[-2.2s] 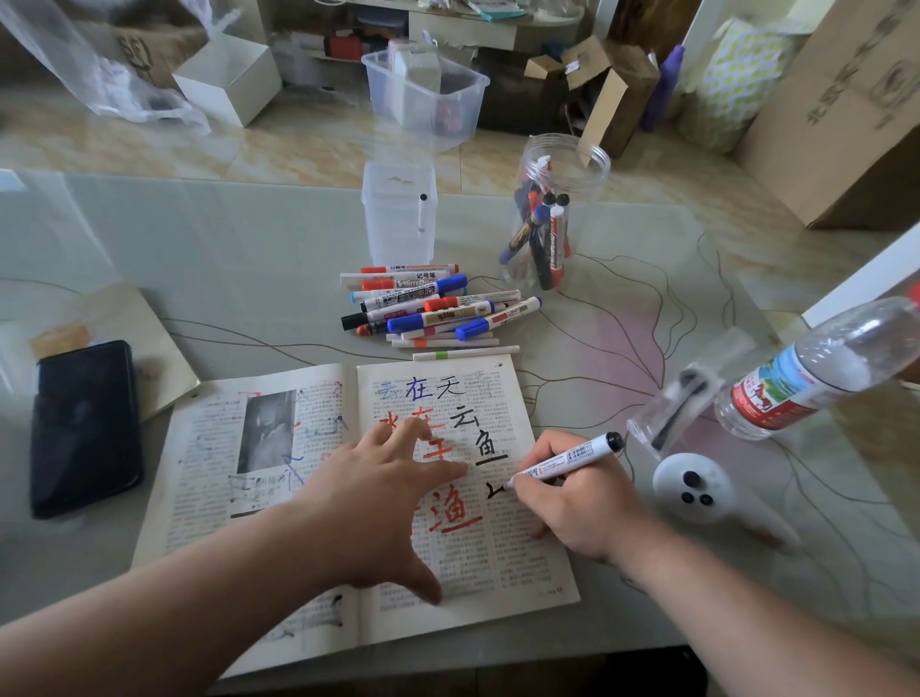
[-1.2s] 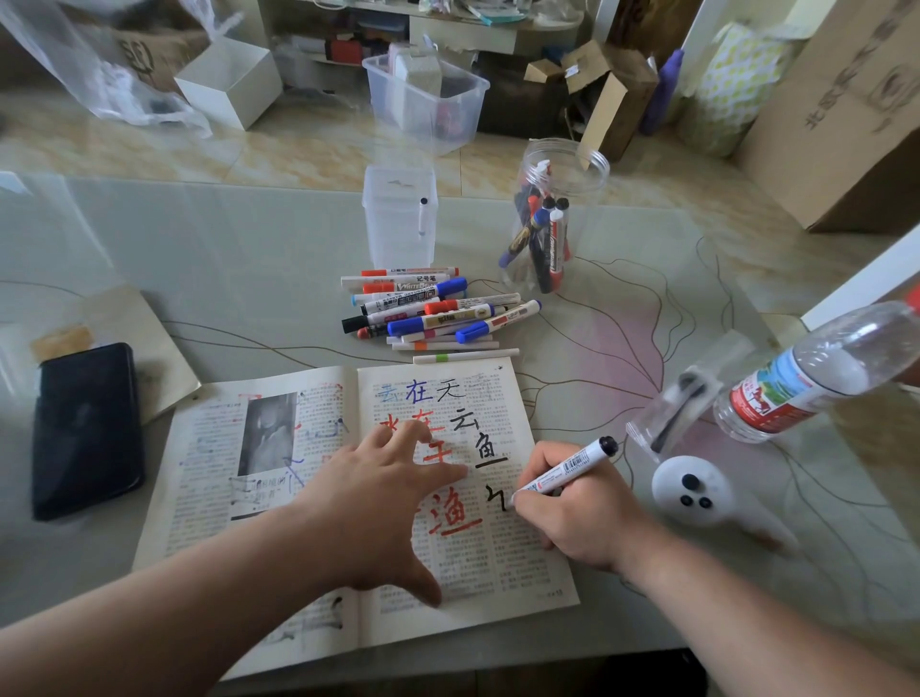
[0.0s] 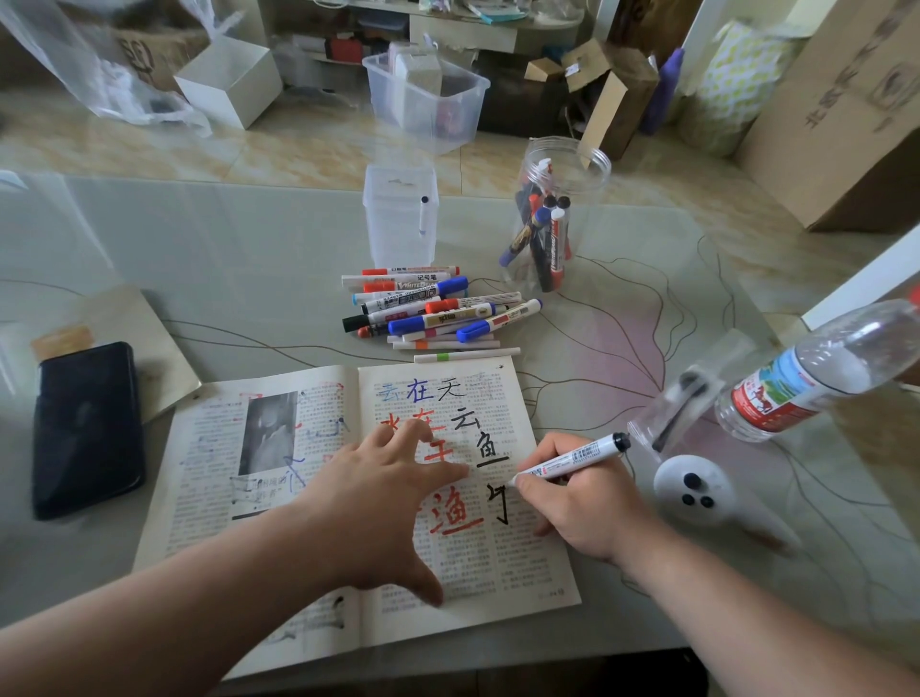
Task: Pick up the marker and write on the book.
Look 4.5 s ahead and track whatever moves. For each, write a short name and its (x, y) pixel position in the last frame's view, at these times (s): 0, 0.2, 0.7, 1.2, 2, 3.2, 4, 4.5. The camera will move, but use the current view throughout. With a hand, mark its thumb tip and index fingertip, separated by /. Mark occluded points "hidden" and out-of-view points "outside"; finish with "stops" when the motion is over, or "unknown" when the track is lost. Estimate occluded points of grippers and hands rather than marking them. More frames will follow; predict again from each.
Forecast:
white marker with black end: (569, 460) (559, 475) (559, 470) (581, 427) (518, 407) (411, 423) (573, 170) hidden
left hand: (459, 594)/(484, 443) (458, 596)/(482, 444) (461, 597)/(485, 445) (508, 551)/(482, 359) (450, 451)/(452, 408) (402, 346)/(373, 414) (347, 362)/(313, 393) (332, 546)/(357, 401)
right hand: (519, 477)/(532, 483) (502, 500)/(512, 501) (506, 497)/(520, 499) (512, 450)/(519, 445) (467, 426)/(464, 424) (430, 403)/(447, 426) (590, 122)/(614, 106) (423, 324)/(408, 317)

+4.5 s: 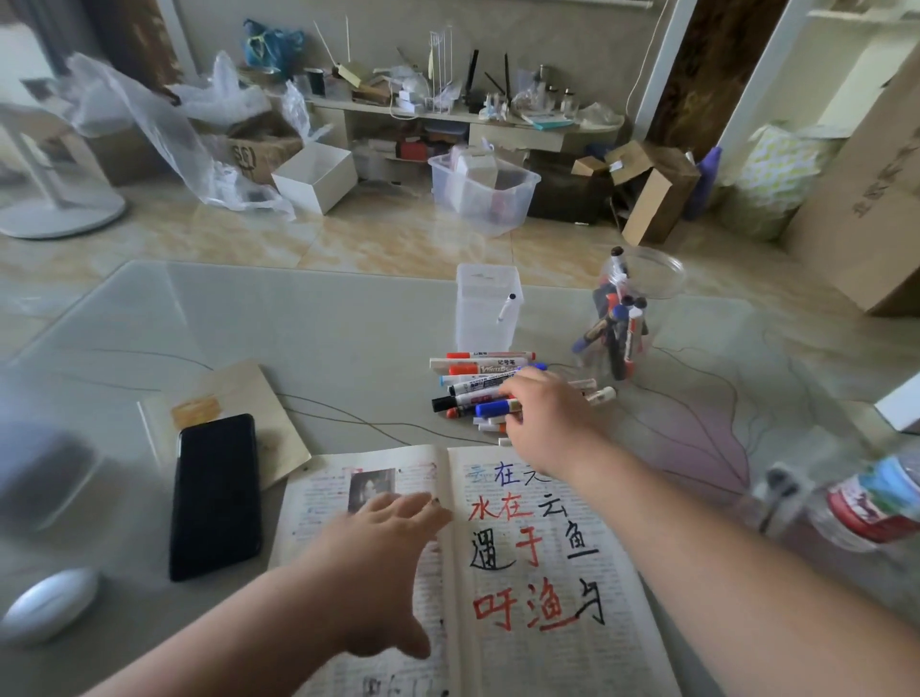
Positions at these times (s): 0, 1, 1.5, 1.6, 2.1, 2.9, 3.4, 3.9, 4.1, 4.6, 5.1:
white marker with blue end: (513, 405) (609, 481) (545, 604) (543, 604) (564, 560) (596, 490) (586, 499) (599, 483) (633, 477) (600, 539) (618, 545)
blue marker cap: (492, 408) (600, 409) (515, 600) (517, 603) hidden hidden hidden hidden hidden (453, 548) (467, 563)
left hand: (442, 635)/(460, 486) (515, 541)/(499, 458) (555, 616)/(505, 610) (555, 613)/(513, 613) (561, 563)/(557, 575) (569, 514)/(559, 539) (558, 531)/(548, 555) (574, 504)/(565, 544) (509, 512)/(511, 515) (478, 557)/(480, 506) (501, 570)/(497, 551)
right hand: (514, 411)/(499, 404) (591, 422)/(591, 416) (535, 596)/(556, 613) (532, 595)/(559, 611) (544, 569)/(583, 563) (558, 504)/(561, 511) (550, 504)/(570, 551) (561, 483)/(578, 515) (617, 451)/(639, 495) (575, 533)/(561, 542) (563, 559)/(582, 560)

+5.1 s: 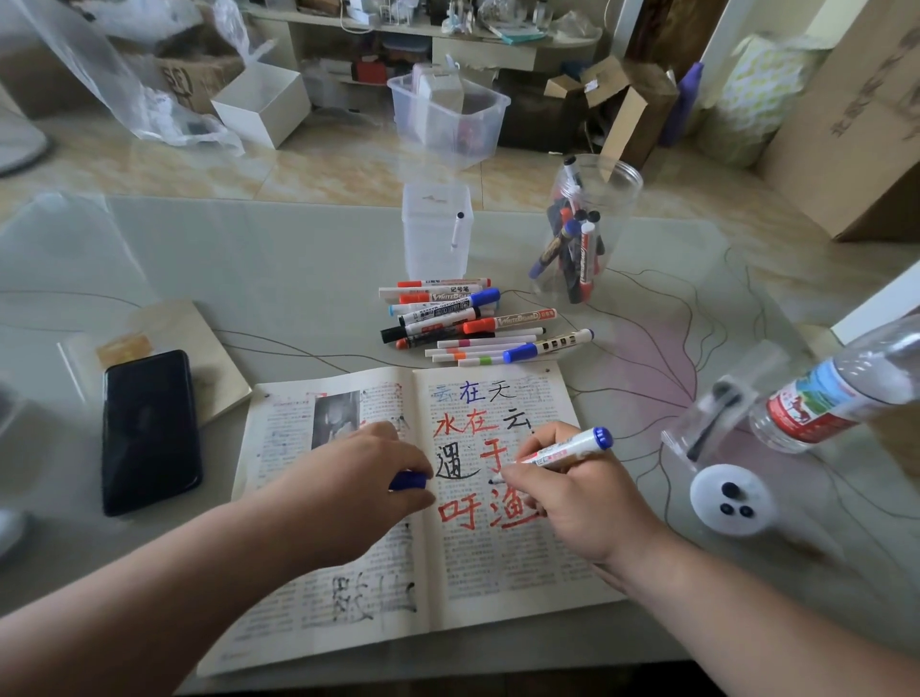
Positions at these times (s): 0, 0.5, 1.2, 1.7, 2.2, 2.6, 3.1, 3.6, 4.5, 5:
white marker with blue end: (558, 454) (557, 483) (590, 443) (605, 428) (619, 418) (547, 507) (530, 509) (523, 512) (523, 516) (517, 524)
blue marker cap: (408, 480) (400, 515) (403, 500) (402, 507) hidden hidden hidden hidden hidden hidden
left hand: (440, 483)/(439, 468) (414, 525)/(424, 514) (442, 531)/(436, 482) (439, 555)/(441, 474) (434, 624)/(429, 457) (442, 611)/(435, 458) (443, 599)/(436, 463) (471, 591)/(447, 449) (467, 601)/(446, 449) (466, 615)/(442, 450)
right hand: (502, 470)/(519, 469) (510, 472)/(514, 500) (544, 447)/(542, 442) (553, 427)/(553, 427) (571, 409)/(569, 422) (495, 524)/(497, 522) (478, 531)/(488, 524) (477, 524)/(491, 524) (475, 531)/(489, 536) (469, 539)/(483, 545)

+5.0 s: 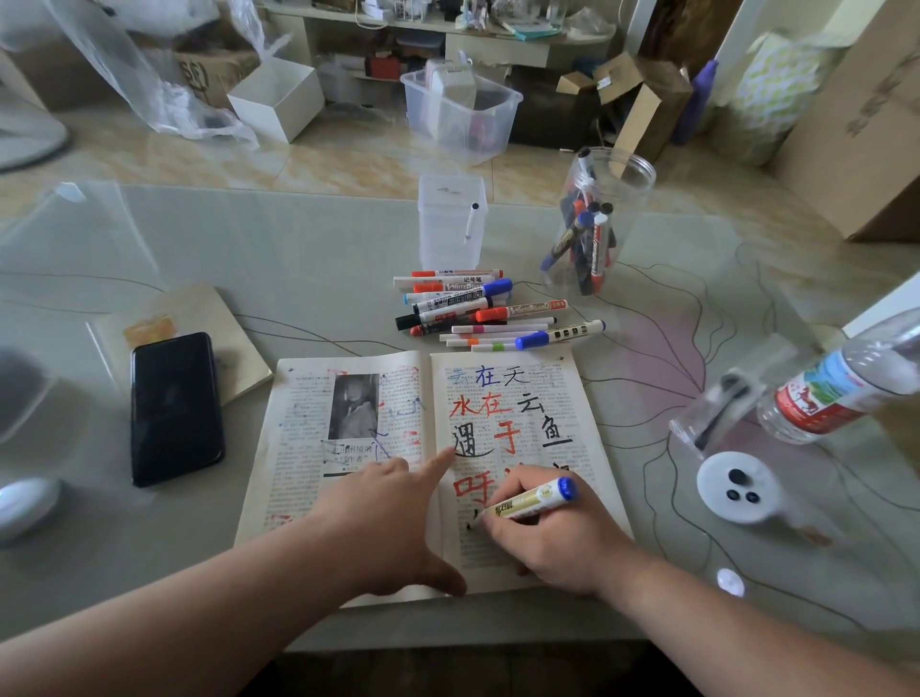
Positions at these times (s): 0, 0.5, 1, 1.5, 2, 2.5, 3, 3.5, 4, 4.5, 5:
white marker with blue end: (528, 502) (541, 491) (538, 493) (543, 493) (525, 511) (551, 481) (620, 390) (598, 403) (550, 405) (499, 438) (491, 396)
blue marker cap: hidden hidden hidden hidden hidden hidden (451, 417) (475, 429) (454, 412) (433, 431) (449, 395)
left hand: (478, 586)/(455, 432) (475, 588)/(455, 432) (476, 588)/(454, 433) (477, 586)/(456, 433) (478, 589)/(458, 432) (479, 595)/(460, 426) (468, 429)/(467, 412) (506, 444)/(507, 414) (507, 417)/(500, 427) (464, 361)/(446, 419) (477, 318)/(451, 388)
right hand: (481, 515)/(495, 520) (493, 513)/(513, 516) (489, 511)/(507, 516) (499, 521)/(512, 520) (478, 538)/(496, 536) (506, 514)/(522, 517) (581, 395)/(561, 398) (571, 413)/(565, 404) (559, 411)/(531, 380) (522, 445)/(519, 429) (525, 389)/(528, 389)

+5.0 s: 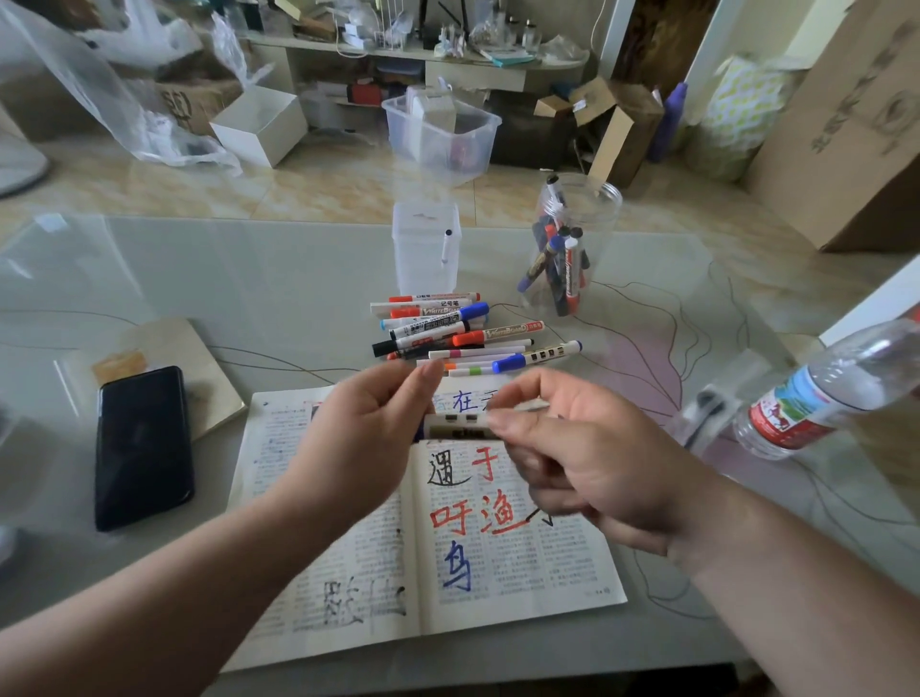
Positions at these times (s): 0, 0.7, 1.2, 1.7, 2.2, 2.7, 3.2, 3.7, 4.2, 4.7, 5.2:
white marker with blue end: (463, 425) (629, 182) (586, 203) stops
white marker with blue end: (539, 355) (539, 355) (539, 355) (530, 358) (497, 471) (536, 424) (588, 413) (556, 497) (552, 511) (546, 518) (558, 517)
blue marker cap: (420, 427) (587, 185) (587, 225) (588, 260) stops
blue marker cap: (509, 362) (509, 362) (509, 362) (506, 360) (452, 466) hidden hidden hidden hidden hidden hidden
left hand: (438, 353)/(417, 423) (444, 371)/(436, 387) (433, 385)/(423, 403) (435, 409)/(418, 427) (473, 471)/(486, 466) (509, 466)/(508, 481) (501, 423)/(503, 446) (476, 434)/(468, 446) (476, 458)/(474, 458) (482, 460)/(474, 468) (483, 459)/(473, 469)
right hand: (491, 421)/(494, 421) (637, 173)/(640, 150) (566, 257)/(557, 242) (533, 359)/(521, 360) (506, 475)/(487, 452) (509, 424)/(528, 439) (576, 396)/(561, 408) (511, 511)/(520, 510) (506, 526)/(524, 526) (503, 533)/(519, 532) (519, 540)/(534, 540)

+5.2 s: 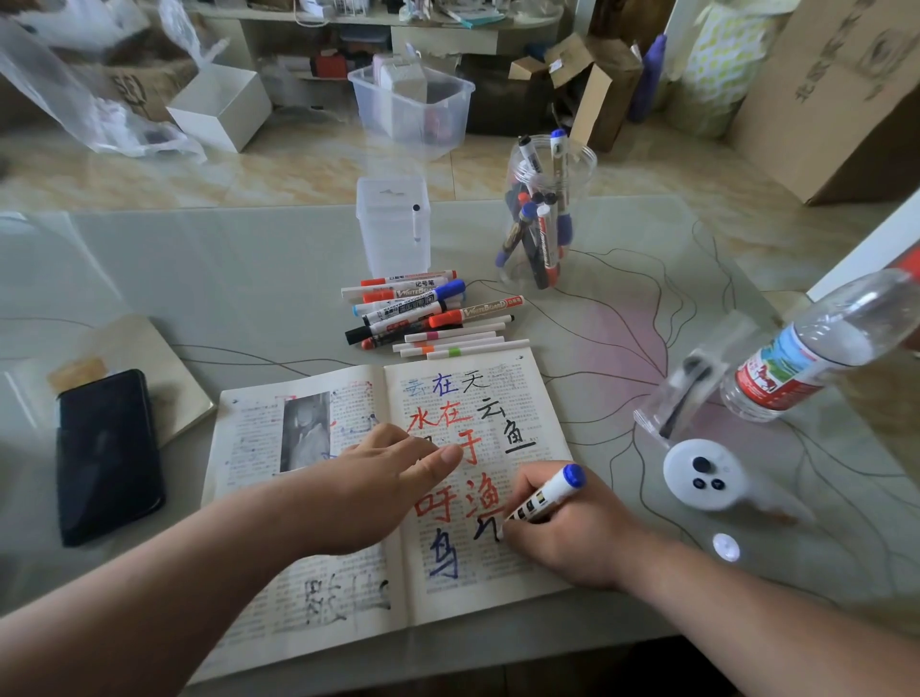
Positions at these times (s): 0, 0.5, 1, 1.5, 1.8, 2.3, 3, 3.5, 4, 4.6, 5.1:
white marker with blue end: (543, 497) (534, 504) (544, 505) (525, 519) (524, 520) (555, 462) (566, 402) (520, 402) (481, 417) (450, 437) (446, 363)
blue marker cap: hidden hidden hidden hidden hidden (416, 465) (454, 443) (423, 431) (382, 416) (389, 436) (375, 375)
left hand: (460, 444)/(455, 454) (462, 448)/(450, 466) (462, 450)/(452, 463) (464, 450)/(451, 461) (462, 450)/(451, 450) (387, 485)/(440, 420) (448, 465)/(461, 438) (449, 396)/(455, 431) (450, 433)/(418, 435) (413, 361)/(407, 427) (388, 336)/(390, 384)
right hand: (504, 523)/(519, 522) (488, 530)/(507, 528) (505, 539)/(519, 538) (475, 549)/(482, 544) (477, 547)/(480, 542) (509, 499)/(519, 497) (530, 412)/(535, 419) (488, 424)/(472, 388) (476, 431)/(476, 416) (445, 447)/(474, 441) (480, 368)/(466, 362)

